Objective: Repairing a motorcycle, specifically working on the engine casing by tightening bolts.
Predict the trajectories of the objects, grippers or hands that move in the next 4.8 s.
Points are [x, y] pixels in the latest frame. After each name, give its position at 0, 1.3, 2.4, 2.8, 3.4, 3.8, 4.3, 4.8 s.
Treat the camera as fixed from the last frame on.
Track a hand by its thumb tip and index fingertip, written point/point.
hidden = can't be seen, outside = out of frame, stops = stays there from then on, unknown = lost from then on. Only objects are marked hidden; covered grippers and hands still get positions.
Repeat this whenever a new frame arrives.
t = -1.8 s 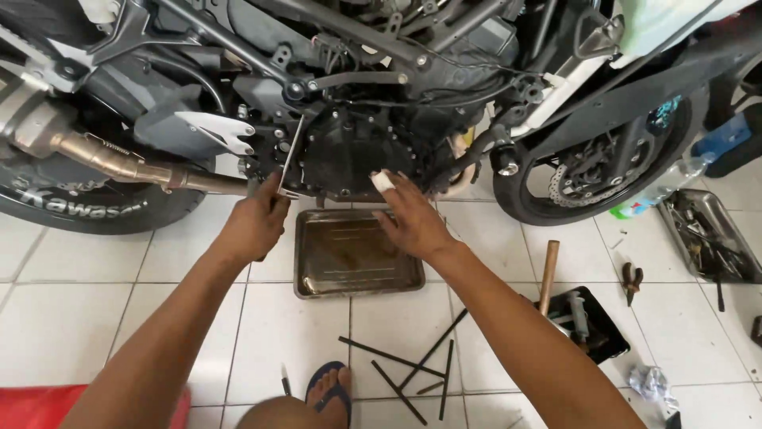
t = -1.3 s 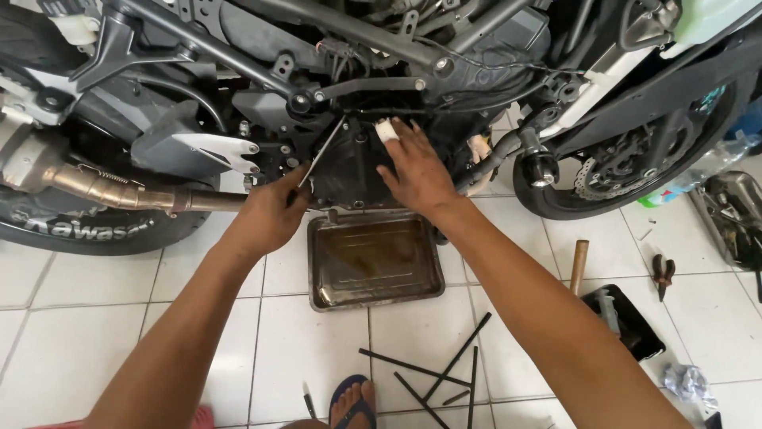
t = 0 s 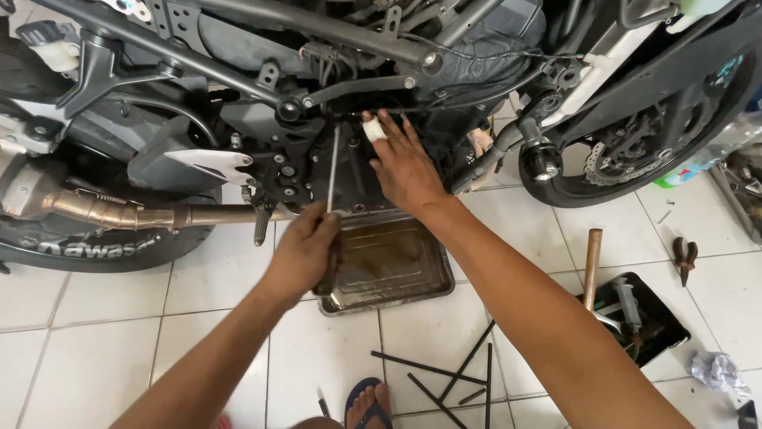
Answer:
screwdriver with black and orange handle: [330, 210] [367, 188] [373, 187] [380, 186] [372, 187] stops
left hand: [332, 219]/[341, 210] [372, 188]/[379, 180] [378, 187]/[386, 178] [387, 187]/[389, 175] [381, 190]/[382, 176] stops
right hand: [367, 158]/[364, 129] [390, 164]/[396, 132] [395, 156]/[403, 128] [400, 159]/[410, 128] [389, 144]/[391, 132] [363, 109]/[376, 121] [368, 110]/[375, 118] [369, 107]/[371, 116]

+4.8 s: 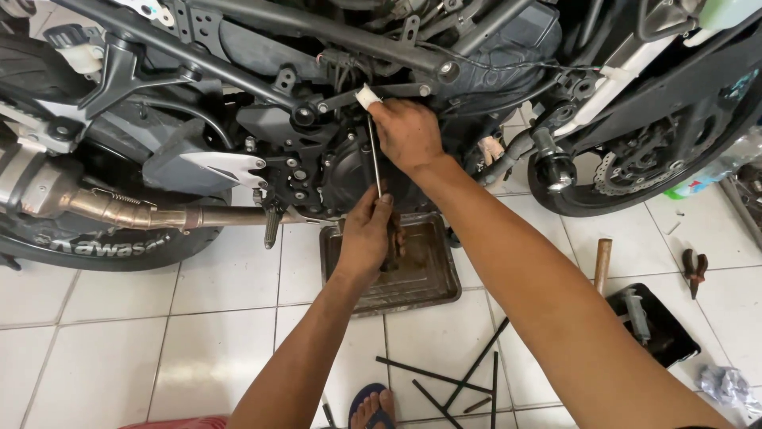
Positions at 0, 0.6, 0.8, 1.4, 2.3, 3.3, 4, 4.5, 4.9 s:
screwdriver with black and orange handle: [380, 194] [379, 195] [383, 195] [385, 193] [385, 191] [386, 192] [387, 191] [360, 224] [300, 174]
left hand: [386, 198]/[391, 186] [384, 200]/[391, 186] [387, 200]/[393, 188] [392, 196]/[399, 183] [394, 192]/[397, 182] [392, 192]/[390, 183] [392, 191]/[392, 181] [375, 241]/[374, 238] [333, 174]/[322, 176]

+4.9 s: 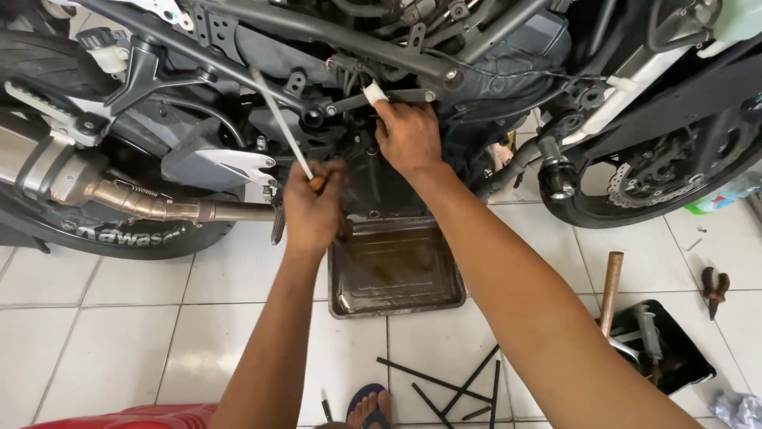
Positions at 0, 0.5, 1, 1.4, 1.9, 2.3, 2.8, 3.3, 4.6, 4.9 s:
screwdriver with black and orange handle: [307, 173] [344, 132] [344, 128] [341, 128] [343, 127] stops
left hand: [339, 174]/[328, 176] [359, 139]/[351, 140] [362, 141]/[355, 138] [362, 143]/[358, 128] [363, 136]/[357, 121] [366, 136]/[353, 118] [364, 136]/[355, 115] [367, 130]/[360, 118] [368, 127]/[371, 116] [368, 132]/[370, 124]
right hand: [381, 120]/[382, 117] [379, 115]/[374, 110] [383, 113]/[370, 107] [383, 114]/[371, 109] [380, 112]/[370, 109] [379, 112]/[371, 111] [377, 113]/[369, 105] [381, 112]/[369, 103] [382, 118]/[379, 118] [383, 113]/[378, 117]

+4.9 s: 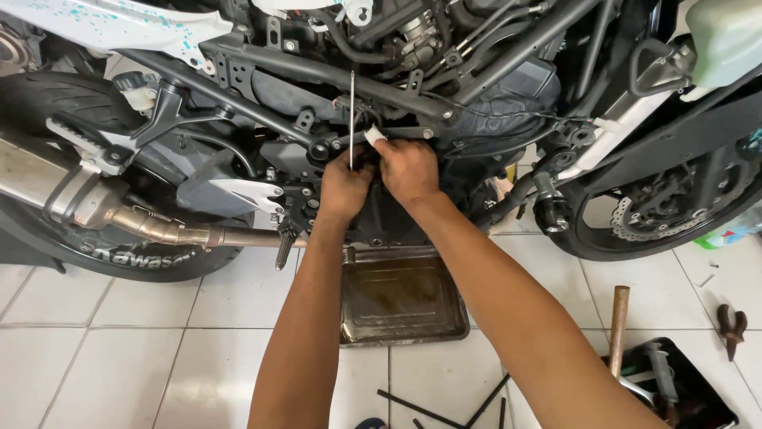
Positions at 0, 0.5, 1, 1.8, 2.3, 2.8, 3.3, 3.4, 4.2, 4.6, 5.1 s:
screwdriver with black and orange handle: [351, 162] [356, 162] [356, 160] [354, 162] [353, 162] [354, 163] [355, 159] [356, 158] [348, 167] [332, 184] [345, 213]
left hand: [371, 167]/[374, 159] [370, 167]/[371, 162] [371, 166]/[366, 160] [370, 166]/[358, 149] [370, 165]/[356, 151] [370, 165]/[359, 150] [371, 160]/[367, 152] [370, 159]/[370, 153] [371, 163]/[361, 146] [365, 171]/[353, 157] [358, 194]/[371, 189]
right hand: [386, 150]/[381, 153] [382, 150]/[371, 153] [381, 151]/[375, 153] [380, 149]/[374, 154] [380, 146]/[376, 154] [384, 151]/[385, 158] [387, 149]/[386, 157] [387, 146]/[383, 156] [384, 147]/[380, 155] [391, 168]/[393, 176] [507, 329]/[500, 322]

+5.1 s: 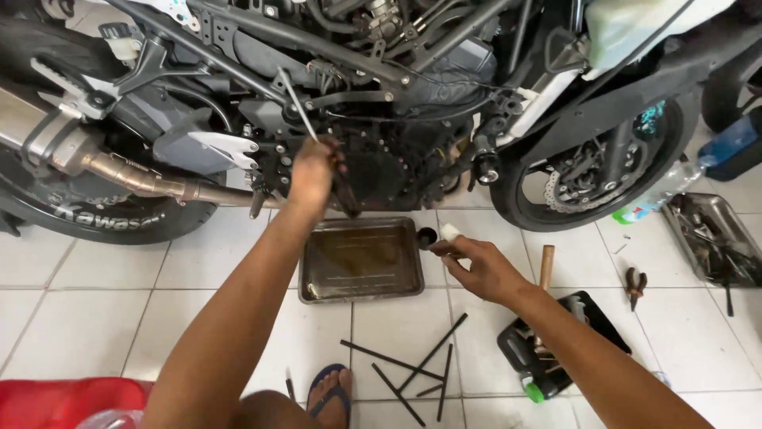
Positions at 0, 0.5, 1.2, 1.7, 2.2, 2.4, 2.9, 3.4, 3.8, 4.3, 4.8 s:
screwdriver with black and orange handle: [317, 143] [535, 407] [516, 355] [425, 343] [352, 339] [380, 343] [429, 349] [420, 380] stops
black T-handle socket wrench: [399, 362] [399, 362] [399, 362] [399, 362] [399, 362] [399, 362] [399, 362] [428, 373] [429, 387] [416, 327] [390, 257]
left hand: [327, 147]/[338, 144] [454, 300]/[456, 300] [408, 257]/[414, 270] [442, 277]/[432, 267] [426, 351]/[424, 354] [417, 340]/[416, 347] [421, 336]/[418, 338] [431, 350]/[415, 351] [421, 353]/[407, 346] [400, 296]/[393, 303] [395, 224]/[385, 212]
right hand: [447, 260]/[441, 254] [487, 360]/[510, 310] [498, 321]/[485, 305] [420, 308]/[431, 294] [414, 309]/[412, 301] [411, 328]/[409, 321] [429, 373]/[432, 364] [457, 402]/[451, 380] outside/[450, 385] [442, 335]/[419, 368] [415, 279]/[395, 280]

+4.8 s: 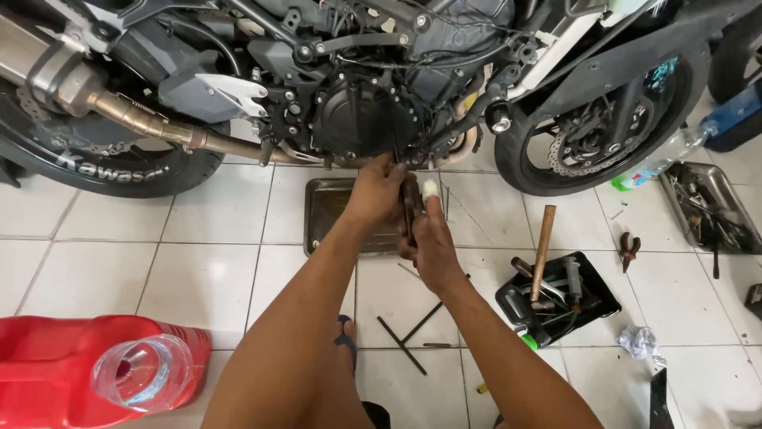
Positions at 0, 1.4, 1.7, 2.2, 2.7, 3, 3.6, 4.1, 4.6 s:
black T-handle socket wrench: [402, 197] [412, 163] [419, 158] [418, 160] [444, 155] [440, 143] [432, 157] [439, 160] [443, 154]
left hand: [409, 164]/[397, 155] [422, 166]/[407, 160] [427, 168]/[412, 159] [416, 162]/[405, 155] [380, 123]/[404, 129] [404, 160]/[419, 189] [413, 183]/[421, 217] [369, 229]/[387, 240] [389, 171]/[408, 199]
right hand: [428, 215]/[407, 218] [389, 209]/[408, 199] [411, 207]/[415, 199] [441, 193]/[416, 185] [444, 170]/[415, 192] [406, 181]/[398, 207] [397, 228]/[397, 208] [402, 244]/[415, 205] [422, 198]/[417, 175]

